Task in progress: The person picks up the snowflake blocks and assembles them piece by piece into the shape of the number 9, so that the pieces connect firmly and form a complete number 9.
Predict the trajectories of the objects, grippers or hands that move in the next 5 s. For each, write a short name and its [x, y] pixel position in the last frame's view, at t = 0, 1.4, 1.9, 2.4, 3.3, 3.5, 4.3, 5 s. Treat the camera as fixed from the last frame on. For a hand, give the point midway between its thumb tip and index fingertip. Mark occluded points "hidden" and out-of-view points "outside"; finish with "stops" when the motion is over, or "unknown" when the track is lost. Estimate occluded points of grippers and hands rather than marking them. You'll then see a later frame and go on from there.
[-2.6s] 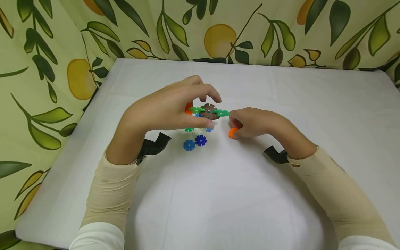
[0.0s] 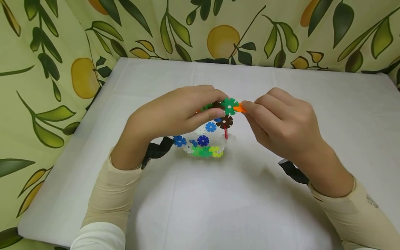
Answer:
multicolored snowflake block assembly: [205, 129] [198, 125] [193, 129] [193, 126] [198, 128] [198, 127] [198, 130] [193, 129]
orange snowflake block: [239, 108] [216, 108] [214, 113] [213, 111] [219, 111] [218, 112] [218, 117] [206, 113]
blue snowflake block: [193, 144] [193, 144] [218, 134] [238, 127] [238, 110] [236, 110] [229, 117] [217, 113]
dark blue snowflake block: [203, 140] [203, 140] [203, 140] [203, 140] [203, 140] [203, 140] [235, 137] [253, 136]
left hand: [228, 112] [224, 116] [220, 120] [220, 118] [227, 121] [227, 121] [226, 130] [217, 121]
right hand: [248, 106] [221, 129] [196, 148] [237, 131] [243, 112] [241, 114] [233, 120] [254, 139]

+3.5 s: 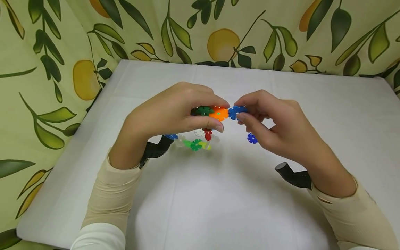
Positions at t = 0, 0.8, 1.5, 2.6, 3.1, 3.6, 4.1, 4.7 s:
orange snowflake block: [219, 114] [218, 119] [207, 115] hidden hidden hidden hidden [206, 107]
blue snowflake block: [238, 112] [230, 119] [219, 115] [218, 115] [217, 117] [217, 113] [211, 115] [217, 108]
dark blue snowflake block: [252, 138] [253, 138] [253, 137] [237, 115] [234, 117] [230, 114] [222, 113] [228, 109]
left hand: [227, 123] [226, 131] [217, 122] [219, 118] [219, 119] [220, 116] [220, 111] [218, 108]
right hand: [241, 116] [234, 122] [254, 141] [240, 115] [238, 117] [235, 114] [229, 112] [233, 110]

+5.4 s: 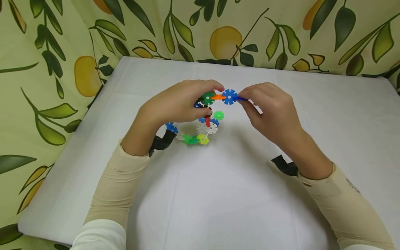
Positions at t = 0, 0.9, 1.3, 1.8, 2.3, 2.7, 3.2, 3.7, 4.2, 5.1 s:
multicolored snowflake block assembly: [198, 119] [187, 111] [178, 119] [181, 121] [181, 121] [184, 124] [185, 129] [181, 133] [163, 106] [179, 126]
orange snowflake block: [217, 97] [199, 86] [196, 105] [197, 104] [193, 97] hidden hidden hidden hidden hidden
blue snowflake block: [229, 97] [209, 83] [206, 108] [207, 105] [201, 97] [203, 96] [208, 100] hidden hidden hidden
dark blue snowflake block: [241, 99] [221, 81] [214, 113] [217, 109] [212, 98] [214, 92] [217, 97] [209, 103] [214, 108] [199, 98]
light green snowflake block: [219, 115] [219, 115] [220, 119] [222, 124] [230, 124] [229, 99] [229, 97] [215, 107] [218, 107] [206, 97]
left hand: [219, 102] [200, 85] [192, 103] [206, 113] [213, 105] [221, 101] [220, 107] [206, 103] [210, 107] [204, 102]
right hand: [242, 99] [237, 114] [218, 126] [220, 129] [231, 123] [234, 99] [234, 98] [222, 113] [227, 115] [217, 122]

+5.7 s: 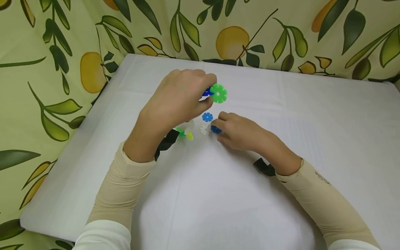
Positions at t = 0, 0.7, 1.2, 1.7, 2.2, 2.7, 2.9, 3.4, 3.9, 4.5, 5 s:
multicolored snowflake block assembly: [185, 127] [186, 114] [188, 124] [181, 115] [165, 107] [183, 118] [182, 117] [183, 118] [182, 119] stops
dark blue snowflake block: [208, 92] [199, 82] [212, 93] hidden hidden hidden hidden hidden hidden hidden hidden
light green snowflake block: [217, 93] [212, 76] [222, 91] [224, 95] [222, 96] [208, 83] [204, 81] [206, 86] [207, 86] [209, 91] [211, 94]
blue snowflake block: [216, 128] [226, 124] [243, 95] [239, 95] [232, 96] [220, 81] [217, 79] [219, 83] [220, 85] [222, 89] [223, 93]
white snowflake block: [205, 129] [205, 129] [205, 129] [205, 129] [205, 129] [205, 129] [205, 129] [216, 136] [226, 142] [249, 99] [243, 94]
left hand: [210, 95] [218, 76] [227, 101] [224, 98] [222, 97] [218, 85] [220, 82] [222, 87] [224, 88] [223, 95] [221, 98]
right hand: [219, 134] [229, 125] [249, 93] [243, 92] [238, 91] [228, 105] [212, 131] [210, 136] [230, 145] [251, 99] [248, 94]

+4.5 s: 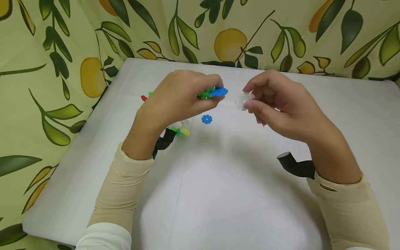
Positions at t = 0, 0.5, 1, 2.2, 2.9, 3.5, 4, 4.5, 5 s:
multicolored snowflake block assembly: [181, 123] [180, 124] [179, 125] [174, 122] [175, 125] [176, 125] [176, 124] [156, 98] [163, 95]
blue snowflake block: [218, 92] [219, 96] [220, 98] [211, 88] [216, 90] [216, 85] [216, 88] [218, 91] [221, 94]
white snowflake block: [244, 101] [238, 96] [235, 98] [223, 89] [227, 93] [227, 86] [228, 88] [227, 92] [229, 96]
blue snowflake block: [207, 119] [207, 119] [207, 119] [207, 119] [209, 122] [225, 133] [245, 92] [239, 96] [237, 99]
left hand: [219, 98] [217, 100] [216, 100] [216, 90] [219, 95] [220, 91] [220, 94] [217, 96] [221, 96]
right hand: [248, 101] [244, 96] [241, 96] [219, 112] [209, 125] [227, 136] [251, 97] [247, 99] [247, 102]

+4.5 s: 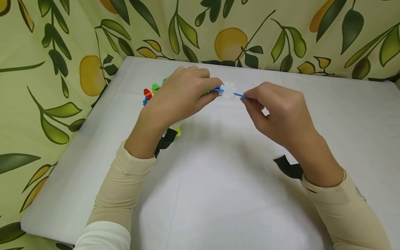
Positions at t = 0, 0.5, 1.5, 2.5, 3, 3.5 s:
multicolored snowflake block assembly: [156, 97] [163, 94] [196, 119] [226, 124] [233, 122] [244, 119]
orange snowflake block: hidden hidden [214, 113] [237, 131] [245, 130] [256, 125]
blue snowflake block: hidden hidden [221, 117] [236, 141] [243, 140] [257, 133]
dark blue snowflake block: hidden hidden [227, 120] [235, 149] [242, 147] [258, 140]
light green snowflake block: hidden hidden [234, 124] [234, 158] [240, 154] [258, 147]
blue snowflake block: [218, 90] [221, 94] hidden [233, 167] [239, 163] [260, 156]
white snowflake block: [228, 91] [230, 96] hidden [233, 175] [236, 171] [259, 165]
blue snowflake block: [240, 95] [238, 99] hidden [232, 187] [235, 181] [262, 175]
right hand: [248, 99] [247, 102] [246, 130] [240, 118] [243, 124] [254, 124]

